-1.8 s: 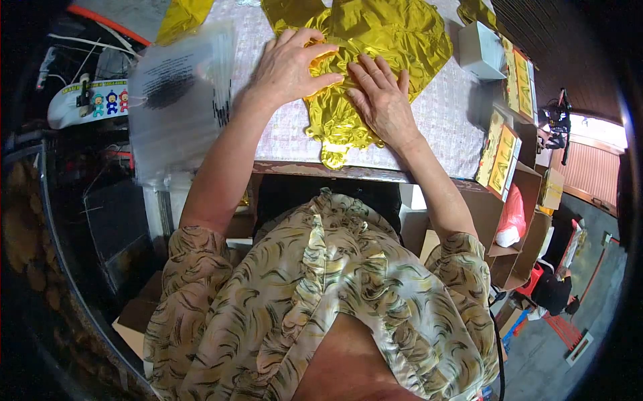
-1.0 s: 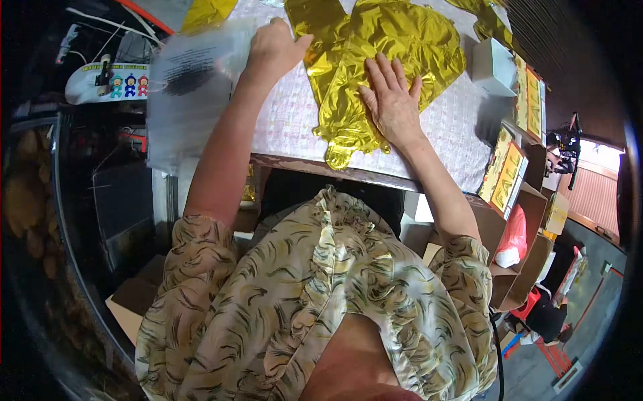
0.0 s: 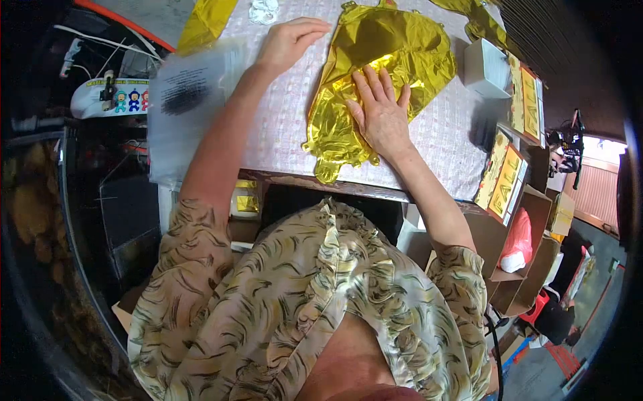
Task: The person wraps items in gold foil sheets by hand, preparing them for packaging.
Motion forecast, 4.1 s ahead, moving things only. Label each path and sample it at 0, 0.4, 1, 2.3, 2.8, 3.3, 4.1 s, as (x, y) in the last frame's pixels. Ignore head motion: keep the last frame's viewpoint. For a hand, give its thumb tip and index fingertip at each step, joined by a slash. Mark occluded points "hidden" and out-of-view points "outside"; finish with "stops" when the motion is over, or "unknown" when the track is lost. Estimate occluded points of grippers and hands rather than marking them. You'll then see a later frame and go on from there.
left hand: (326, 36)/(332, 28) (338, 38)/(341, 32) (338, 51)/(340, 37) (338, 52)/(339, 37) (317, 43)/(321, 27) (307, 81)/(293, 51) (305, 46)/(299, 24)
right hand: (350, 103)/(359, 73) (350, 103)/(360, 75) (358, 96)/(366, 64) (316, 121)/(318, 81) unknown

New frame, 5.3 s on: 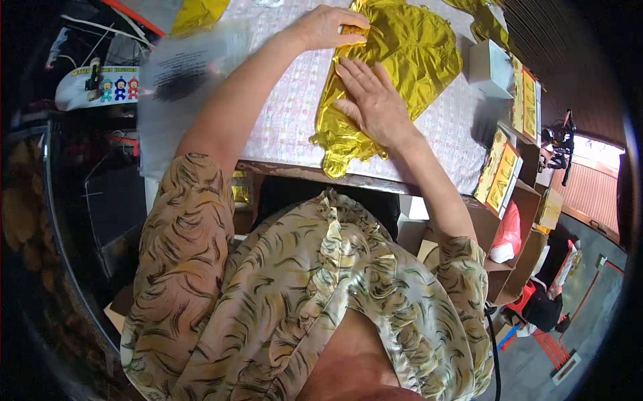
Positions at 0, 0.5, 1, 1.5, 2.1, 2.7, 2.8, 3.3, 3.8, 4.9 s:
left hand: (361, 39)/(367, 27) (355, 39)/(367, 24) (351, 11)/(362, 8) (361, 24)/(360, 9) (362, 32)/(359, 10) (360, 33)/(361, 9) (359, 33)/(362, 8) (358, 32)/(360, 10) (359, 32)/(360, 11) (396, 35)/(395, 30)

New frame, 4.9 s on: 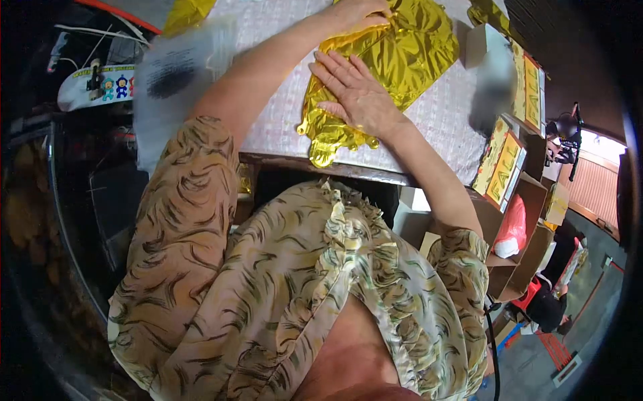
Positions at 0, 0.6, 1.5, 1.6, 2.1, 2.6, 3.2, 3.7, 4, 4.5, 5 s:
left hand: (386, 21)/(386, 15) (384, 19)/(386, 12) (387, 24)/(393, 17) (387, 24)/(393, 16) (387, 25)/(393, 18) (388, 26)/(390, 15) (386, 27)/(384, 15) outside (398, 12)/(401, 7) (393, 5)/outside outside
right hand: (320, 106)/(312, 66) (354, 97)/(344, 77) outside/(447, 3) outside (420, 35)/(413, 19) (412, 36)/(399, 17) (413, 40)/(396, 21) (411, 42)/(393, 19) (411, 38)/(394, 20) (412, 40)/(392, 18) (414, 43)/(393, 17)

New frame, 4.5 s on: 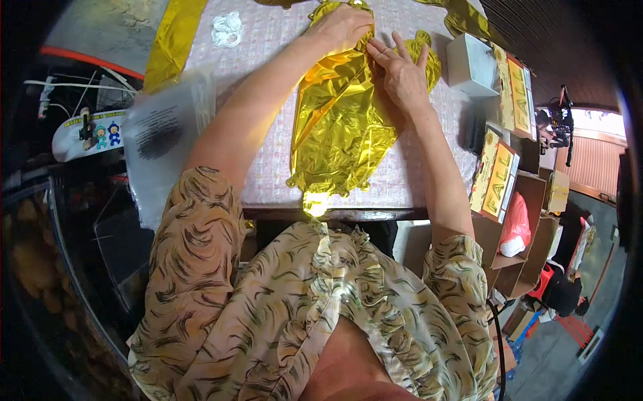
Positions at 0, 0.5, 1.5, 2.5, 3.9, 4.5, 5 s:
left hand: (367, 30)/(372, 22) (362, 21)/(368, 17) (366, 44)/(373, 36) (373, 52)/(373, 32) (363, 52)/(373, 32) (367, 46)/(371, 29) (361, 29)/(374, 25)
right hand: (390, 65)/(368, 45) (392, 68)/(368, 44) (308, 173)/(288, 145) (426, 73)/(429, 76) (329, 64)/(324, 48) (359, 79)/(376, 58) (354, 83)/(365, 60)

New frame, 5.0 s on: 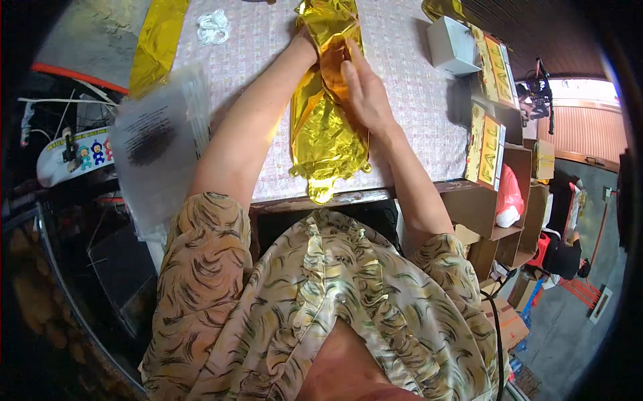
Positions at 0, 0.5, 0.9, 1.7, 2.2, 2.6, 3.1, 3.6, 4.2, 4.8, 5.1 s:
gold foil balloon sheet: (331, 96) (329, 97) (328, 98) (324, 101) (323, 100) (324, 103) (326, 99) (325, 95) (319, 89) stops
left hand: (340, 19)/(351, 15) (351, 25)/(348, 15) (346, 31)/(352, 20) (360, 28)/(358, 25) (358, 38)/(358, 28) (360, 41)/(358, 28) (360, 39)/(357, 29) (362, 22)/(360, 18) (286, 23)/(272, 16) (298, 6)/(296, 9) (305, 3)/(307, 6)
right hand: (343, 67)/(350, 45) (341, 61)/(356, 40) (333, 65)/(353, 41) (327, 66)/(352, 40) (323, 70)/(332, 42) (304, 91)/(301, 57) (313, 164)/(285, 125) (308, 85)/(335, 51) (307, 84)/(337, 50) (312, 81)/(343, 49) (318, 78)/(343, 48)

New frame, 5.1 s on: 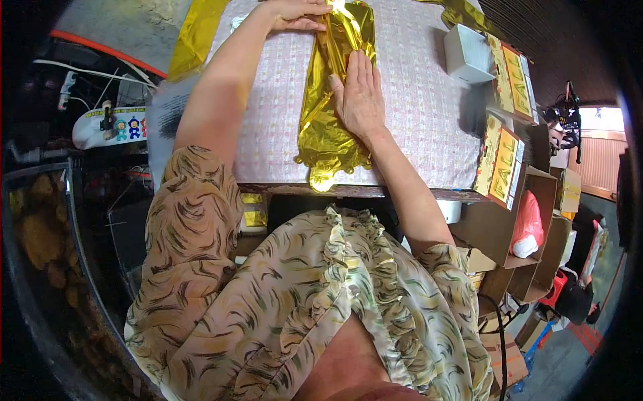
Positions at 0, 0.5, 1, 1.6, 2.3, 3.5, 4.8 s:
gold foil balloon sheet: (338, 90) (337, 90) (338, 90) (338, 93) (336, 97) (340, 100) (343, 111)
left hand: (326, 11)/(328, 14) (337, 17)/(343, 9) (330, 25)/(340, 10) (371, 41)/(369, 36) (304, 117)/(285, 123) (315, 83)/(317, 59) (360, 48)/(364, 42)
right hand: (332, 78)/(357, 53) (337, 80)/(356, 52) (328, 83)/(343, 52) (320, 88)/(337, 56) (318, 91)/(328, 60) (321, 92)/(326, 58) (323, 113)/(314, 81)

